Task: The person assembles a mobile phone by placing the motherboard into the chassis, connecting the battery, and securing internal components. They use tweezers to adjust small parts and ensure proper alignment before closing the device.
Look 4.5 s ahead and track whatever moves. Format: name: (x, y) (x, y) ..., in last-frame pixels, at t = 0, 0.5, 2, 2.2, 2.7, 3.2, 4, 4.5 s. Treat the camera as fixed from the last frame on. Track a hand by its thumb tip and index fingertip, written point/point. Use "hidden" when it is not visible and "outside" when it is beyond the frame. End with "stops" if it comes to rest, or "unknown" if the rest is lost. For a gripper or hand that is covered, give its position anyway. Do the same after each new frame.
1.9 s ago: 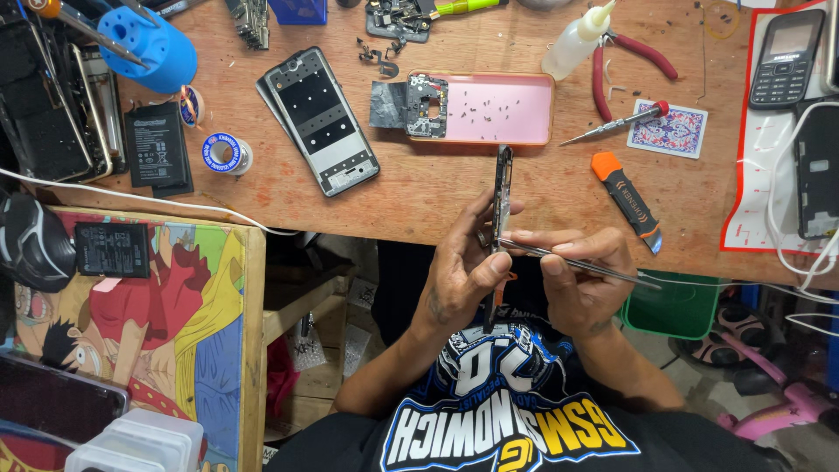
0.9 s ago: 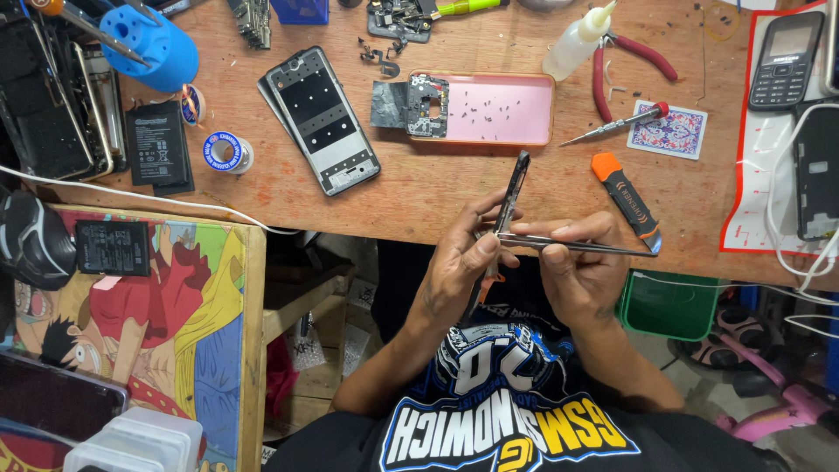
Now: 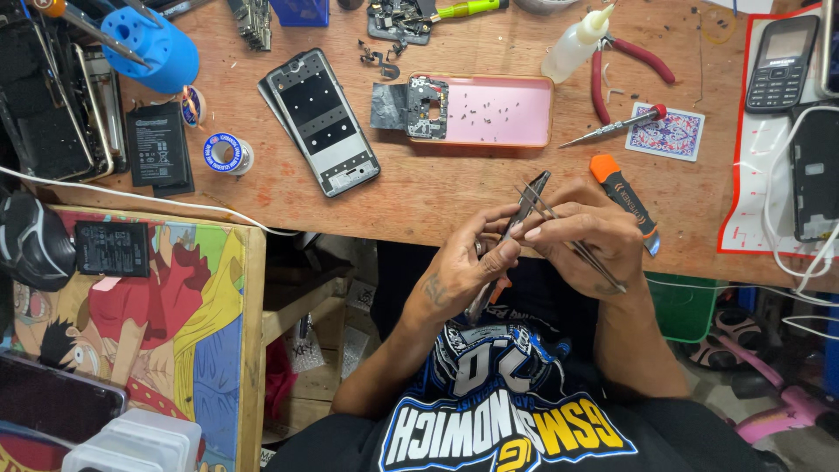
black phone chassis: (507, 243) (504, 232) stops
long metal tweezers: (573, 239) (570, 220) (580, 239) (581, 239) (576, 249) (562, 269) (551, 274) (562, 258)
left hand: (510, 244)/(516, 211) (512, 229)/(508, 196) (482, 222)/(507, 197) (487, 224)/(508, 193) (500, 228)/(496, 184) (507, 231)/(503, 192) (507, 232)/(506, 197) (497, 230)/(510, 207)
right hand: (524, 235)/(535, 231) (516, 219)/(546, 215) (548, 231)/(555, 219) (547, 232)/(555, 219) (541, 233)/(552, 224) (528, 238)/(543, 232) (518, 242)/(534, 236) (534, 245)/(544, 233)

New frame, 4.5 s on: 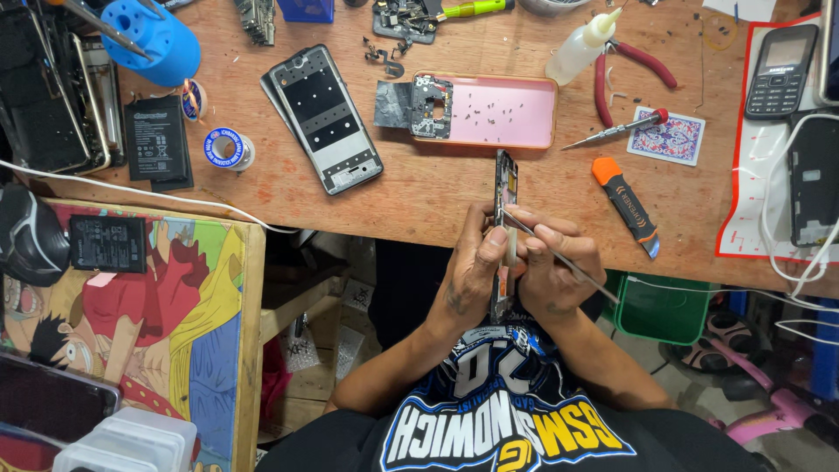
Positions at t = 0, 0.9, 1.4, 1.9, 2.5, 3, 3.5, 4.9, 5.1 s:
long metal tweezers: (564, 260) (574, 260) (571, 265) (551, 281) (575, 272) (591, 270) (588, 269) (562, 259) (562, 245)
left hand: (500, 230)/(513, 208) (495, 235)/(508, 198) (504, 238)/(505, 194) (501, 237)/(512, 213) (514, 249)/(497, 188) (523, 260)/(493, 183) (525, 270)/(482, 177) (513, 268)/(495, 187) (503, 256)/(503, 193)
right hand: (536, 246)/(546, 234) (543, 250)/(551, 239) (537, 250)/(549, 238) (518, 254)/(535, 247) (541, 246)/(556, 242) (558, 263)/(568, 247) (556, 262)/(565, 248) (541, 251)/(542, 246) (550, 241)/(545, 239)

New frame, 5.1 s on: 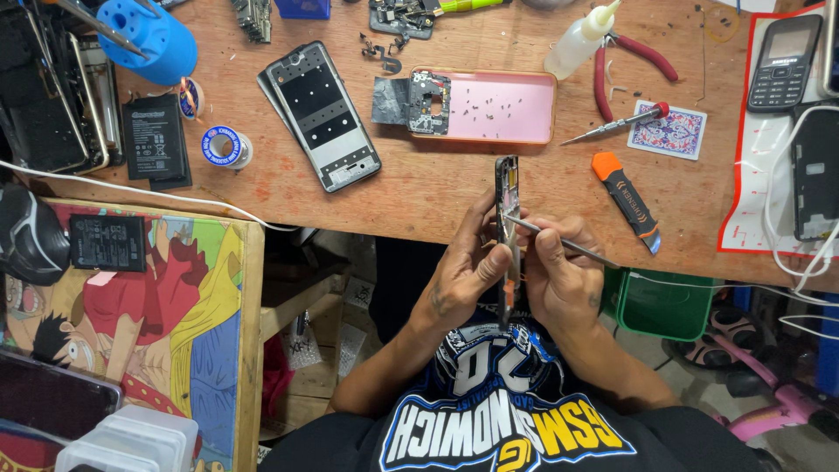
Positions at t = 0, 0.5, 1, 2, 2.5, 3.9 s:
black phone chassis: (507, 241) (498, 238) (496, 228) (487, 215) (490, 218) (505, 246)
long metal tweezers: (561, 241) (558, 242) (595, 237) (578, 234) (587, 233) (598, 251)
left hand: (502, 253)/(502, 189) (491, 228)/(504, 191) (511, 240)/(488, 181) (520, 235)/(469, 177) (525, 238)/(477, 179) (469, 243)/(512, 213)
right hand: (549, 237)/(545, 235) (548, 238)/(537, 228) (555, 230)/(558, 210) (521, 214)/(533, 200) (524, 215)/(536, 201) (543, 240)/(554, 218)

